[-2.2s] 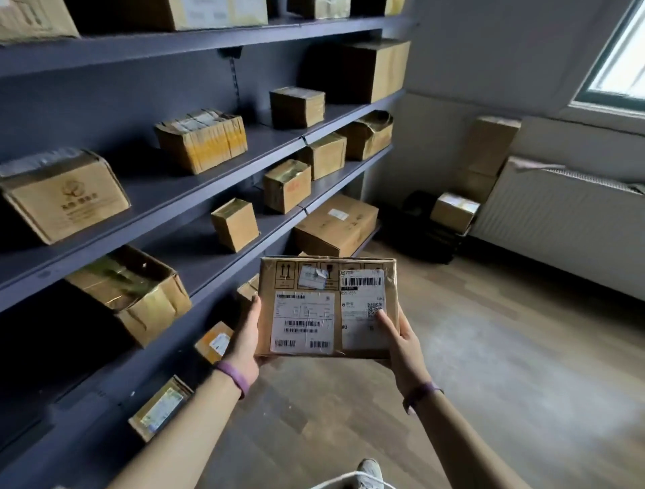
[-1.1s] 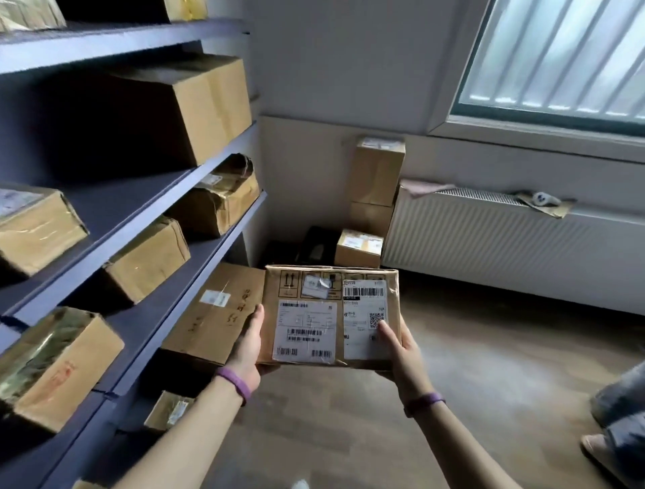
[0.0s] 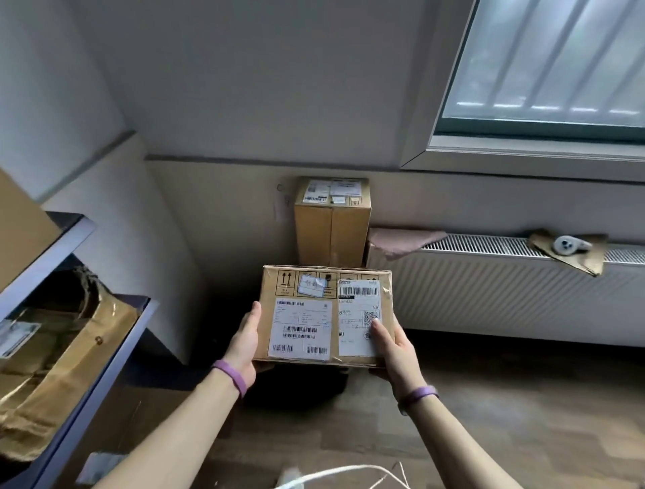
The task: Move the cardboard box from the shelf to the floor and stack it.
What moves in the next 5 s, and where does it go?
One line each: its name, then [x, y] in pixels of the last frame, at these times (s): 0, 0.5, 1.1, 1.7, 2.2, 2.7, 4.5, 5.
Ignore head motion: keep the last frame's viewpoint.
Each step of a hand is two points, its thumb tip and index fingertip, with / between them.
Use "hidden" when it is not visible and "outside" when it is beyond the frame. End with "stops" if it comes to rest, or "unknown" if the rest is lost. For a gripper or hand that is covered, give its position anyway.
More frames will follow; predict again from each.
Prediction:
tall cardboard box with two shipping labels: [322, 316] [321, 257] [326, 262] [327, 263] [328, 253] [339, 259] hidden hidden
left hand: [258, 300]/[276, 309] [284, 249]/[287, 258] [296, 257]/[296, 265] [299, 253]/[296, 258] [295, 226]/[290, 226] [201, 281]/[192, 275] unknown
right hand: [370, 321]/[372, 304] [351, 261]/[354, 257] [349, 260]/[350, 257] [349, 262]/[356, 260] [334, 230]/[337, 226] [238, 269]/[233, 255] unknown

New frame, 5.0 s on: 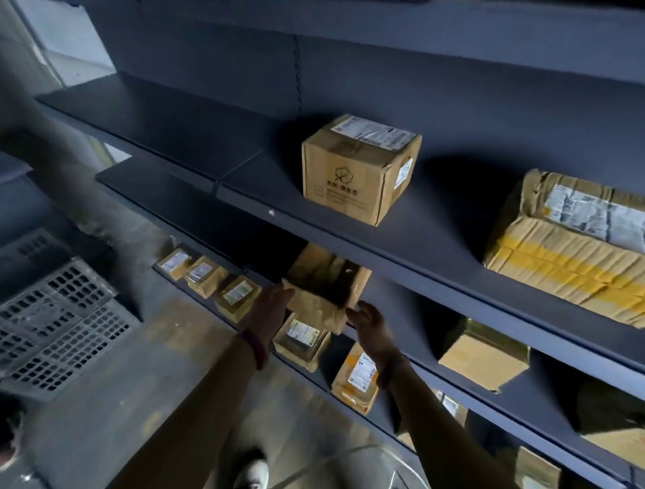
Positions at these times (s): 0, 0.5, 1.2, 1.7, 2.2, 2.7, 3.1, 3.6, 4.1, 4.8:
long taped cardboard box with blue sticker: [324, 287] [319, 286] [287, 313] [293, 325] [280, 316] [291, 333] [289, 329] [321, 375] outside outside
left hand: [286, 301]/[282, 286] [288, 281]/[292, 271] [237, 327]/[242, 309] [243, 307]/[252, 308] [242, 313]/[249, 303] [234, 323]/[247, 321] [244, 312]/[266, 319] [281, 359]/[294, 365] outside outside
right hand: [345, 311]/[354, 304] [329, 303]/[334, 294] [297, 357]/[296, 360] [299, 353]/[298, 357] [301, 344]/[301, 343] [313, 365]/[312, 367] [305, 354]/[313, 361] [340, 407]/[338, 420] outside outside

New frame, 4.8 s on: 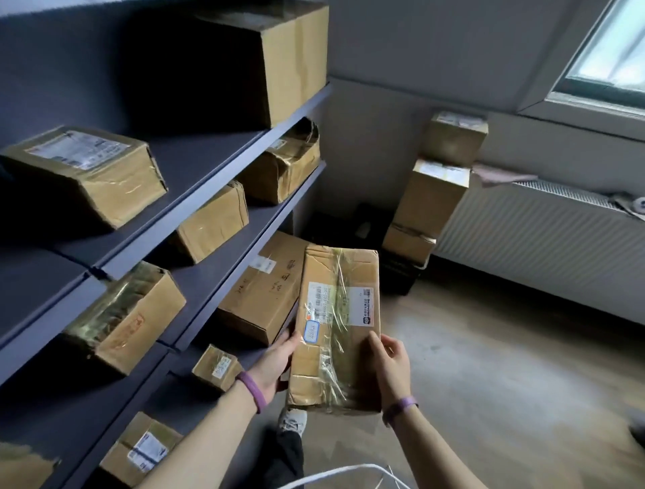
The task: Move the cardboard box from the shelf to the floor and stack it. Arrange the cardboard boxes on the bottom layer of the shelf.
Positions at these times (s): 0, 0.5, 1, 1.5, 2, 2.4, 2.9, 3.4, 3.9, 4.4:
long taped cardboard box with blue sticker: [338, 328] [362, 249] [372, 204] [372, 195] [370, 224] [368, 235] [375, 217] stops
left hand: [302, 331]/[303, 327] [338, 222]/[336, 230] [362, 175]/[362, 179] [365, 168]/[364, 171] [367, 201]/[366, 199] [362, 214]/[359, 216] [366, 197]/[364, 199] [381, 151]/[378, 154] [368, 148]/[361, 148] [304, 216]/[288, 220]
right hand: [369, 335]/[371, 338] [385, 235]/[387, 239] [395, 188]/[396, 190] [392, 184]/[392, 178] [380, 217]/[387, 214] [377, 228]/[381, 223] [374, 199]/[377, 199] [391, 149]/[395, 152] [379, 149]/[376, 149] [312, 202]/[302, 201]

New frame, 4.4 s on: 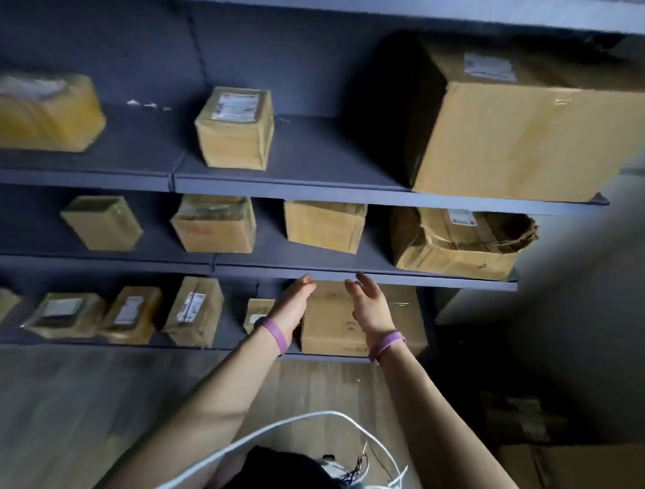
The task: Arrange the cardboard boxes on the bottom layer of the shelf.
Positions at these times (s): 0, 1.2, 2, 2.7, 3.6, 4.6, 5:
small narrow cardboard box: [103, 223] [103, 223] [61, 236] [28, 240] [42, 233] [100, 239] [104, 237]
left hand: [314, 282]/[312, 271] [41, 239]/[47, 235] [25, 227]/[35, 215] outside/[8, 229] outside [68, 241]/[75, 230] [63, 253]/[71, 255]
right hand: [346, 281]/[355, 274] [93, 240]/[116, 236] [57, 237]/[68, 218] outside/[1, 240] [29, 269]/[36, 250] [97, 238]/[110, 228] [108, 248]/[131, 239]

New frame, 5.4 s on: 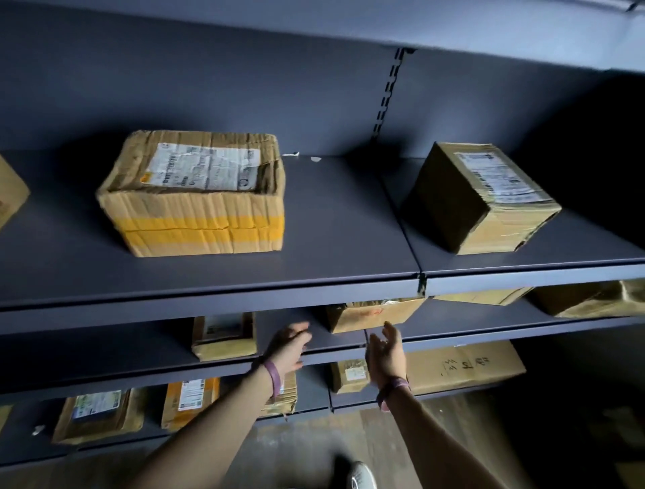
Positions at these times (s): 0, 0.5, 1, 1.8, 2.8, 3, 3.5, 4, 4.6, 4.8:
taped cardboard box with red writing: [373, 315] [383, 314] [386, 351] [381, 355] [364, 318] [354, 314] stops
flat cardboard box with red-marked label: [482, 296] [482, 296] [482, 296] [482, 296] [482, 296] [482, 296] [482, 296] [513, 306] [535, 319] [537, 321]
left hand: [308, 335]/[311, 325] [348, 304]/[344, 303] [341, 357]/[342, 358] [360, 386]/[346, 385] [352, 319]/[351, 322] [396, 346]/[394, 349] [453, 292]/[435, 289] [482, 288]/[471, 289] [493, 358]/[479, 345] [502, 370]/[502, 354]
right hand: [373, 337]/[383, 325] [416, 299]/[409, 311] [428, 359]/[429, 356] [421, 398]/[430, 382] [421, 313]/[419, 304] [456, 322]/[453, 313] [548, 284]/[542, 282] [549, 286]/[544, 288] [592, 362]/[595, 343] [589, 362]/[590, 342]

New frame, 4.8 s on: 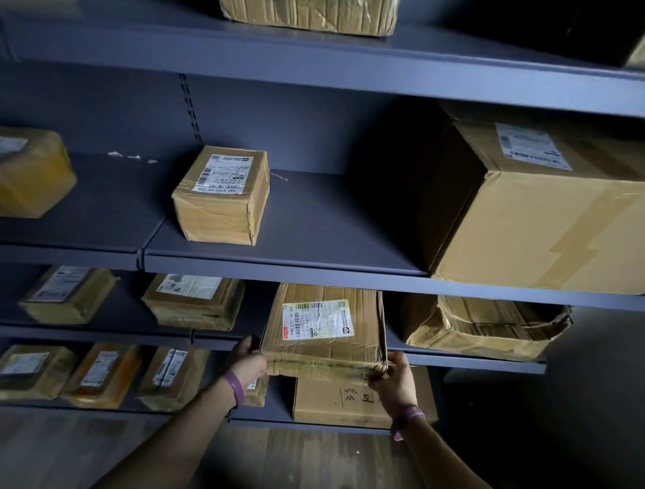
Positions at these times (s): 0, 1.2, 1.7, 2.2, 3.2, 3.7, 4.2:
flat cardboard box with red-marked label: [324, 330] [321, 312] stops
crushed torn cardboard box: [486, 326] [486, 326] [465, 335] [455, 338] [465, 347] [459, 336] [453, 327]
left hand: [257, 369]/[269, 354] [328, 345]/[333, 344] [446, 296]/[426, 293] [442, 312]/[421, 312] [457, 357]/[451, 361] unknown
right hand: [374, 383]/[379, 361] [394, 354]/[402, 337] [560, 326]/[574, 329] [554, 331]/[553, 327] [587, 389]/[589, 386] unknown

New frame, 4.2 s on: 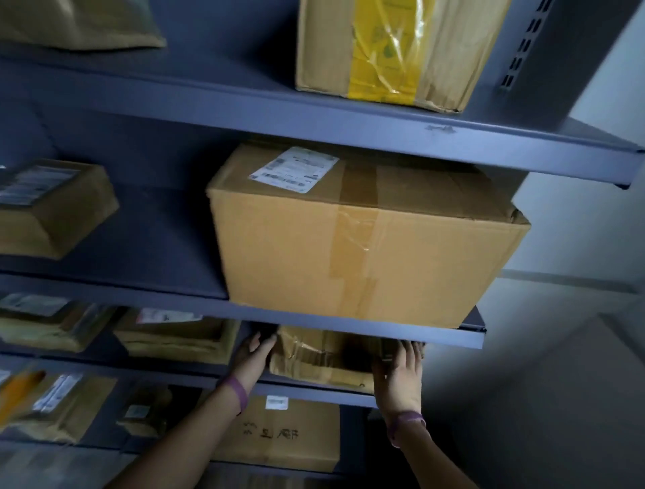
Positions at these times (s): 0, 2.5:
left hand: [272, 335]/[262, 331] outside
right hand: [381, 361]/[398, 339] outside

